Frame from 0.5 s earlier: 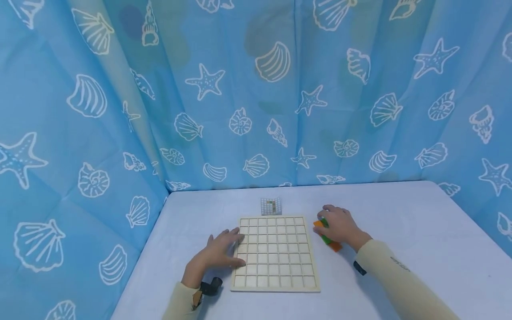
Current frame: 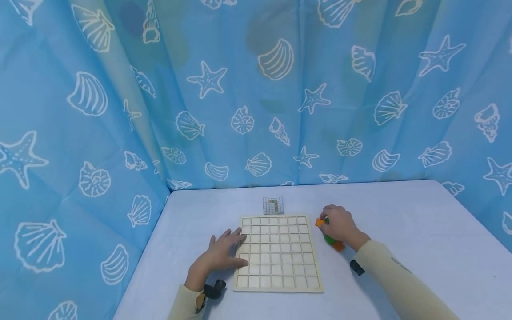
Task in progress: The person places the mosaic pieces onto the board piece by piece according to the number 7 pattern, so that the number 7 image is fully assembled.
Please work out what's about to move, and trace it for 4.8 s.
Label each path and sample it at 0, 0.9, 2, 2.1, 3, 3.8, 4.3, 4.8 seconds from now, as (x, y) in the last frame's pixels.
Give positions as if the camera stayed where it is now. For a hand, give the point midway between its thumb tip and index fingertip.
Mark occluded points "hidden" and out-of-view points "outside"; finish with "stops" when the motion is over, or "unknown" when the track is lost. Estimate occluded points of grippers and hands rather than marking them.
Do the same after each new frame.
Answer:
orange square tile: (319, 222) (277, 220) (264, 229) stops
green square tile: (326, 220) (326, 220) (326, 220) (326, 220) (326, 220) (331, 216) (312, 213) (279, 222)
right hand: (321, 220) (281, 217) (268, 225) (270, 223) (330, 215) (331, 214) (312, 211) (284, 217)

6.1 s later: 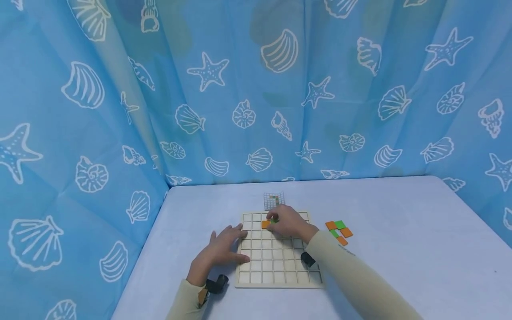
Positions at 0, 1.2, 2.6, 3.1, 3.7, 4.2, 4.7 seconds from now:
orange square tile: (330, 226) (330, 226) (298, 216) (286, 221) stops
right hand: (270, 221) (329, 222) (300, 213) (289, 217) (288, 221) (290, 218) (312, 216)

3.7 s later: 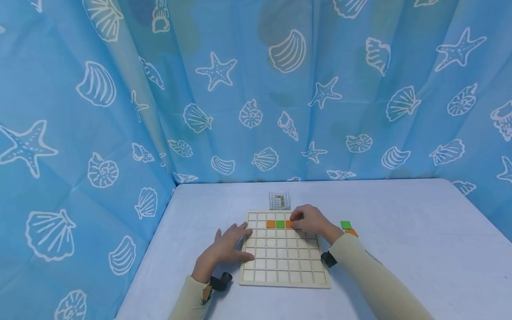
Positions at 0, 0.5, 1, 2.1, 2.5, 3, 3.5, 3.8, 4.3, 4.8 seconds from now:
green square tile: (337, 234) (337, 234) (337, 234) (334, 230) (334, 227) (311, 218) (290, 231) stops
right hand: (293, 221) (295, 217) (318, 216) (333, 229) (332, 227) (311, 215) (293, 227) (292, 230) (293, 231) (298, 223)

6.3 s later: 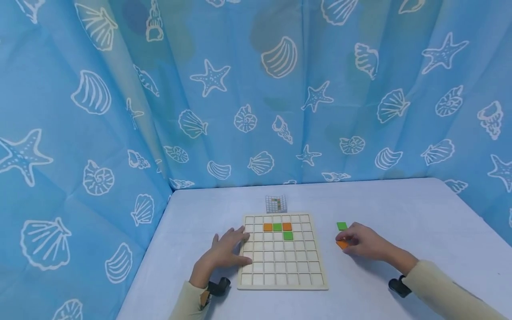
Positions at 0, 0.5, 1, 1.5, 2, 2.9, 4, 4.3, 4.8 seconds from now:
orange square tile: (342, 244) (339, 237) (322, 231) (294, 239) (288, 245) stops
right hand: (339, 243) (337, 237) (321, 230) (296, 232) (291, 242) (295, 233) (339, 221) stops

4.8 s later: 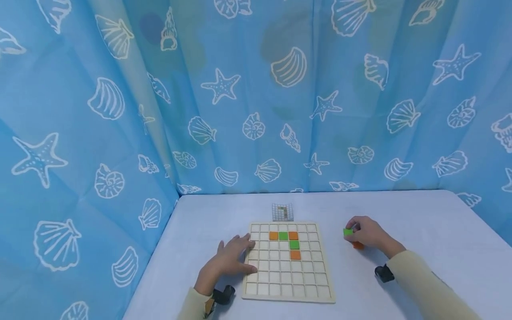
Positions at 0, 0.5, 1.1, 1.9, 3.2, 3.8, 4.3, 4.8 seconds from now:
green square tile: (348, 232) (345, 221) (319, 230) (295, 266) stops
orange square tile: (358, 244) (358, 244) (358, 244) (358, 244) (358, 244) (358, 244) (355, 240) (352, 234)
right hand: (347, 231) (344, 220) (318, 228) (298, 261) (309, 242) (352, 237) (353, 238) (351, 232)

